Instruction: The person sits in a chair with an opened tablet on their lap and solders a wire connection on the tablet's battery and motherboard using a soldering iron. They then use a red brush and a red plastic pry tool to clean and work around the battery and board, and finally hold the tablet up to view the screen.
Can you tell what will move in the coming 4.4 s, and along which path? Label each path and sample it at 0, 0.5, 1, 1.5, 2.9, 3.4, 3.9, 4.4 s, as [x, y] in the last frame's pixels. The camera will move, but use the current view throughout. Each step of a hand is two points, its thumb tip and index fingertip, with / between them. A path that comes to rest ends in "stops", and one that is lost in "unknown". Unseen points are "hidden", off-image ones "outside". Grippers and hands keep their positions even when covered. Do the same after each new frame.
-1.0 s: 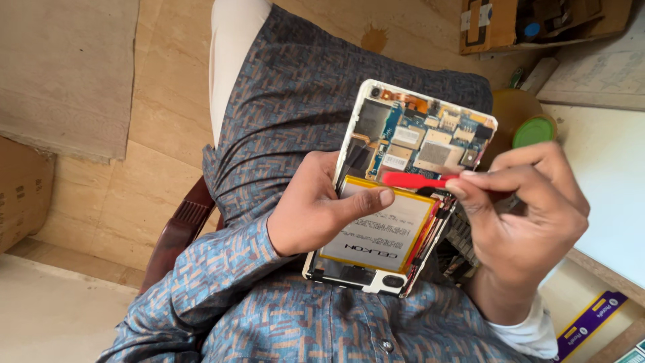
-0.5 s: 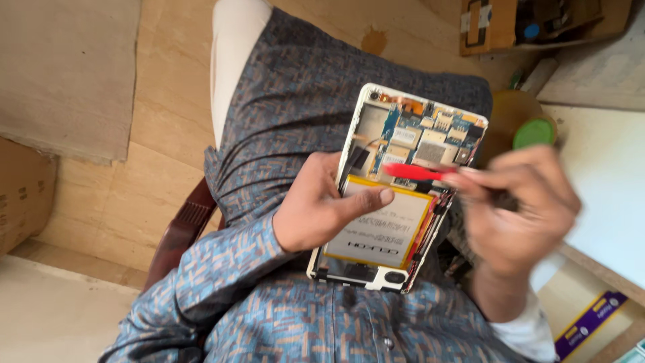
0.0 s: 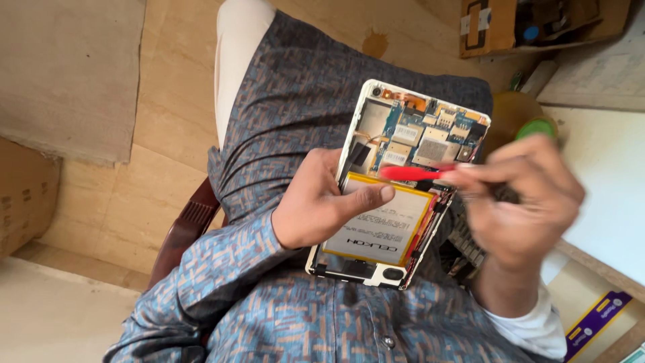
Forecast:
opened white tablet: [399, 186] [399, 186] [375, 173] [338, 203] [352, 214] [354, 215] [357, 216] [359, 221]
red brush: [440, 174] [437, 175] [548, 180] [425, 174] [428, 191] [405, 210] [491, 189] [418, 196]
left hand: [389, 195]/[398, 178] [385, 197]/[395, 180] [367, 193]/[371, 175] [350, 209]/[356, 187] [364, 220]/[364, 200] [364, 221]/[365, 202] [360, 218]/[367, 203] [357, 215]/[368, 203]
right hand: [459, 165]/[481, 165] [452, 170]/[475, 164] [530, 172]/[555, 166] [416, 185]/[441, 158] [413, 201]/[441, 174] [418, 204]/[448, 185] [482, 177]/[509, 168] [416, 191]/[449, 175]

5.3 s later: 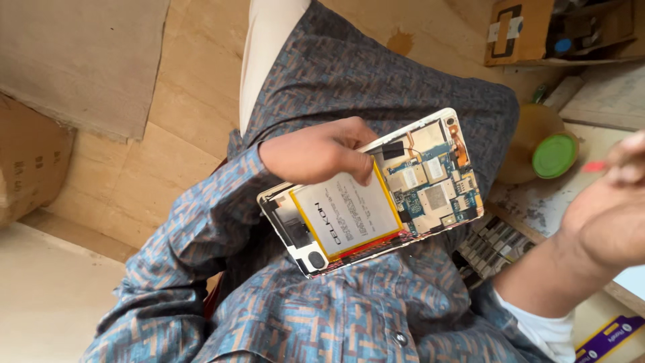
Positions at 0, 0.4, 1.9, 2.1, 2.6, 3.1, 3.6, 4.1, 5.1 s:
opened white tablet: [375, 194] [393, 187] [399, 170] [399, 166] [404, 160] [402, 148] [393, 138] [396, 134] [429, 195]
red brush: [603, 165] [564, 142] [618, 180] [621, 183] [546, 189] [476, 165] [461, 148] [470, 136] [644, 255]
left hand: [365, 175]/[373, 162] [363, 166]/[379, 175] [388, 160]/[397, 171] [385, 158]/[397, 167] [397, 159]/[396, 169] [400, 144]/[409, 144] [388, 142]/[397, 138] [388, 140]/[395, 135] [394, 203]/[414, 198]
right hand: outside/[627, 146] [518, 186]/[507, 152] outside/[616, 163] [640, 198]/[613, 175] [567, 190]/[575, 184] [482, 164]/[501, 170] [464, 141]/[481, 149] [467, 136]/[481, 141] [614, 217]/[637, 216]

